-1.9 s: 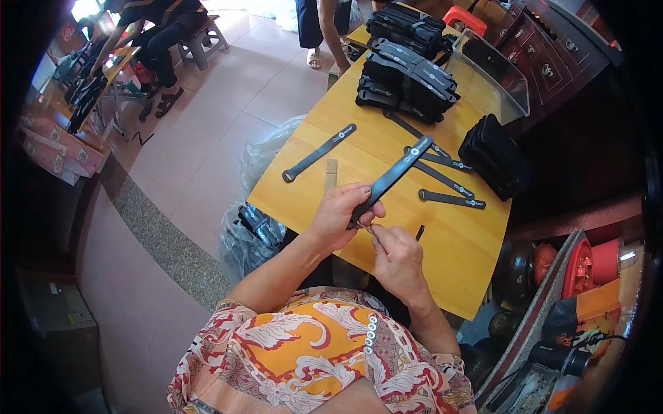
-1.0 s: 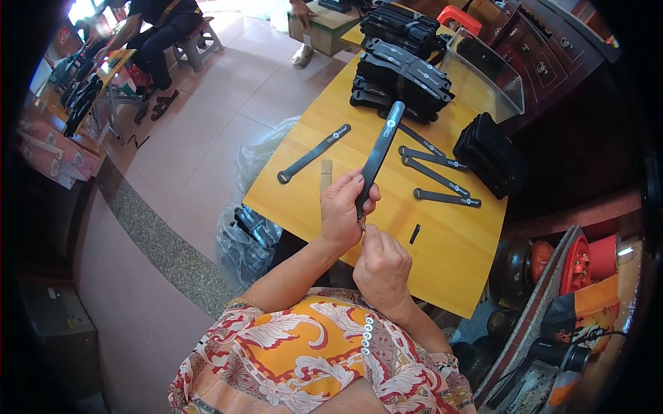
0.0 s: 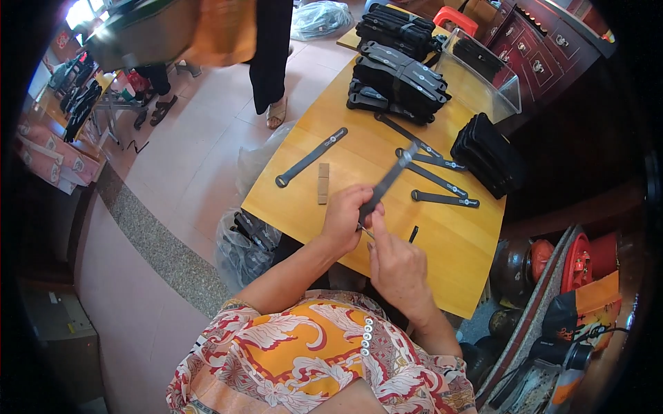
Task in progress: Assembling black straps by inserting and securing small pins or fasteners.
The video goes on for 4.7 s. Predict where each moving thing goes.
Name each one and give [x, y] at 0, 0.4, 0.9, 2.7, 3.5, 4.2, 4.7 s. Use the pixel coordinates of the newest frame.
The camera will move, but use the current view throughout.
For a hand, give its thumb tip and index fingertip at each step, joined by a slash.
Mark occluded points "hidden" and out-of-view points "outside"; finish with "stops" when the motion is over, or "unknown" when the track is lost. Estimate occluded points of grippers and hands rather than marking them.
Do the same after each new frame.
stack of black straps: [386, 183] [393, 216] [382, 223] [385, 229] [387, 234] stops
left hand: [367, 190]/[380, 188] [366, 197]/[385, 216] [356, 234]/[361, 213] [360, 233]/[360, 219] [365, 243]/[365, 225] [369, 246]/[366, 228] [367, 237]/[360, 231]
right hand: [377, 247]/[377, 221] [380, 246]/[369, 218] [368, 235]/[359, 221] [375, 251]/[369, 224] [376, 258]/[371, 228] [379, 255]/[374, 231] [378, 249]/[371, 231]

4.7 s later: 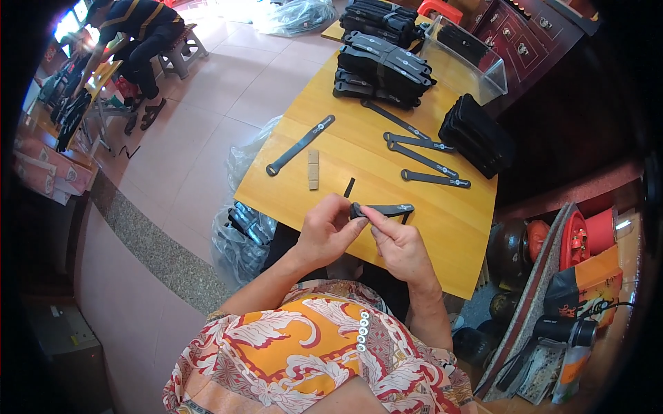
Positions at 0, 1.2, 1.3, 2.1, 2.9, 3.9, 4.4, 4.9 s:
stack of black straps: [383, 210] [360, 211] [363, 214] [287, 124] stops
black strap with logo: hidden [367, 203] [371, 201] [509, 228] [438, 228] [380, 237] [381, 198] [380, 198]
small pointed metal tool: hidden hidden hidden hidden hidden [408, 242] [431, 209] [427, 206]
left hand: [360, 218]/[352, 212] [355, 218]/[360, 207] [357, 217]/[361, 206] [258, 151]/[256, 141] [282, 168]/[279, 157] [352, 228]/[357, 218] [344, 177]/[344, 172] [346, 176]/[343, 170]
right hand: [371, 229]/[364, 212] [373, 210]/[374, 209] [376, 206]/[378, 207] [508, 222]/[508, 224] [435, 231]/[438, 231] [409, 251]/[414, 241] [423, 216]/[422, 212] [419, 212]/[423, 212]

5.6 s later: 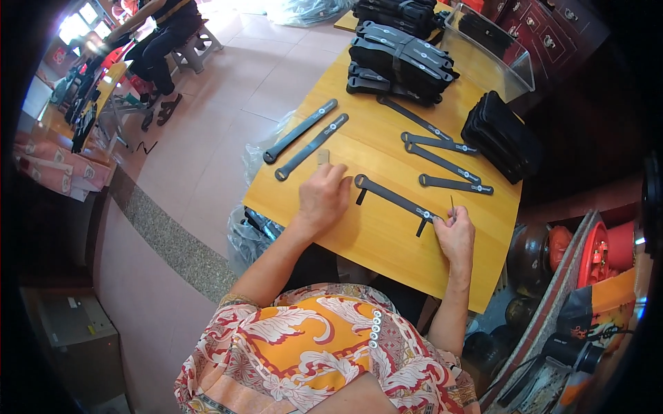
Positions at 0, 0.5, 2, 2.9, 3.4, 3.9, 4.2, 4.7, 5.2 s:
black strap with logo: [312, 146] [308, 141] [401, 209] [412, 195] [416, 192] [416, 191] [412, 194] [429, 207] [429, 207]
small pointed metal tool: [453, 210] [436, 234] [454, 225] [450, 224] [447, 224] [444, 223] [447, 221] [464, 208] [444, 193]
left hand: [348, 179]/[344, 174] [286, 170]/[279, 168] [352, 190]/[352, 186] [354, 180]/[351, 179] [353, 179]/[350, 178] [353, 181]/[346, 179] [341, 172]/[339, 177] [386, 179]/[387, 174] [424, 186]/[426, 182]
right hand: [440, 219]/[451, 216] [428, 230]/[434, 229] [442, 229]/[440, 226] [439, 223]/[442, 226] [438, 223]/[442, 226] [438, 225]/[445, 225] [438, 222]/[445, 223] [458, 205]/[458, 204] [451, 199]/[451, 187]

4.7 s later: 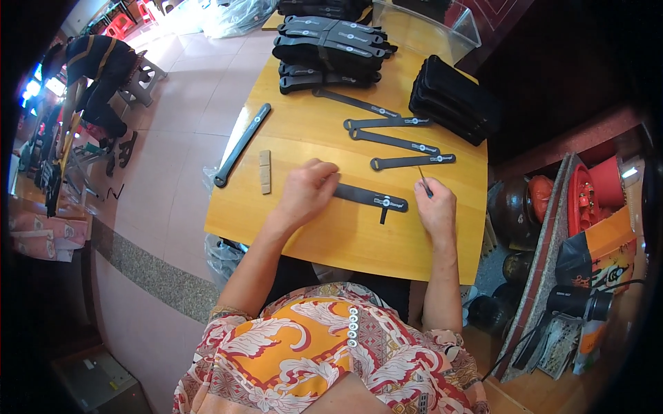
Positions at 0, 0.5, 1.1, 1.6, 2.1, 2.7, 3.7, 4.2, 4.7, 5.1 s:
black strap with logo: [413, 161] [422, 165] [388, 196] [397, 208] [420, 253] [364, 234] [351, 202] stops
black strap with logo: [395, 142] [395, 142] [395, 142] [395, 142] [381, 160] stops
small pointed metal tool: [426, 184] [401, 174] [435, 210] [421, 185] [414, 173] [415, 245] [417, 206] [413, 205] stops
left hand: [335, 175]/[335, 170] [379, 172]/[380, 167] [346, 196]/[348, 193] [365, 219]/[369, 212] [383, 280]/[390, 276] [316, 222]/[318, 214] [302, 188]/[301, 186] [303, 187]/[301, 185] [301, 185]/[299, 184] [299, 187]/[294, 187]
right hand: [419, 183]/[419, 182] [411, 178]/[407, 166] [427, 214]/[431, 206] [415, 189]/[424, 184] [413, 181]/[415, 171] [407, 250]/[407, 245] [408, 210]/[410, 216] [406, 208]/[409, 215] [404, 209]/[409, 215] [406, 208]/[414, 207]

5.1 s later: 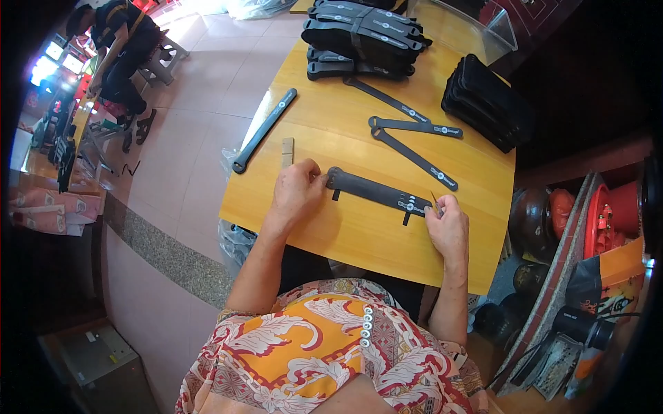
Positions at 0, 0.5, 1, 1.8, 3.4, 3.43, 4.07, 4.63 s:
black strap with logo: [414, 157] [414, 157] [403, 153] [416, 205] [373, 200] stops
small pointed metal tool: [436, 205] [416, 203] [413, 156] [427, 223] [440, 210] [440, 210] [435, 211] [433, 211]
left hand: [322, 177]/[317, 177] [338, 179]/[339, 172] [363, 142]/[377, 126] [367, 148]/[376, 129] [327, 182]/[324, 180] stops
right hand: [430, 208]/[438, 208] [414, 201]/[420, 202] [414, 161]/[411, 153] [435, 230]/[435, 228] [428, 213]/[429, 214] stops

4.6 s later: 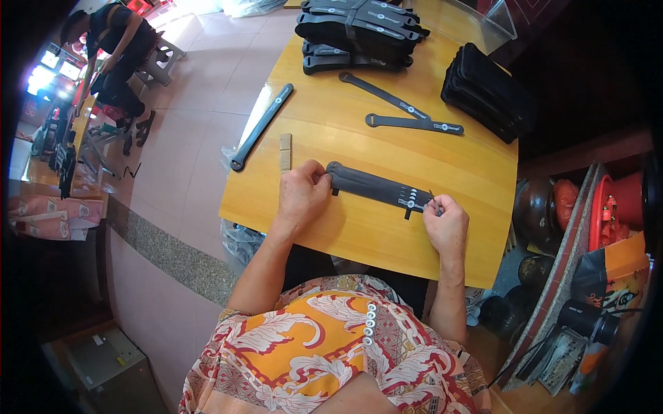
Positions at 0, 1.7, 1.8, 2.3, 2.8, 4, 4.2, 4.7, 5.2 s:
black strap with logo: [414, 123] [417, 128] [419, 130] [486, 198] [393, 228] [375, 201] stops
small pointed metal tool: [435, 204] [397, 131] [401, 138] [498, 208] [403, 233] [447, 214] [441, 209] stops
left hand: [327, 176]/[323, 175] [377, 113]/[381, 100] [379, 117]/[380, 99] [387, 124]/[381, 102] [377, 228]/[381, 217] [326, 187]/[325, 181] [324, 183]/[323, 178] stops
right hand: [429, 205]/[433, 207] [407, 131]/[399, 125] [411, 139]/[405, 136] [489, 205]/[490, 197] [402, 234]/[404, 226] [432, 217]/[433, 217] [429, 211]/[431, 211] stops

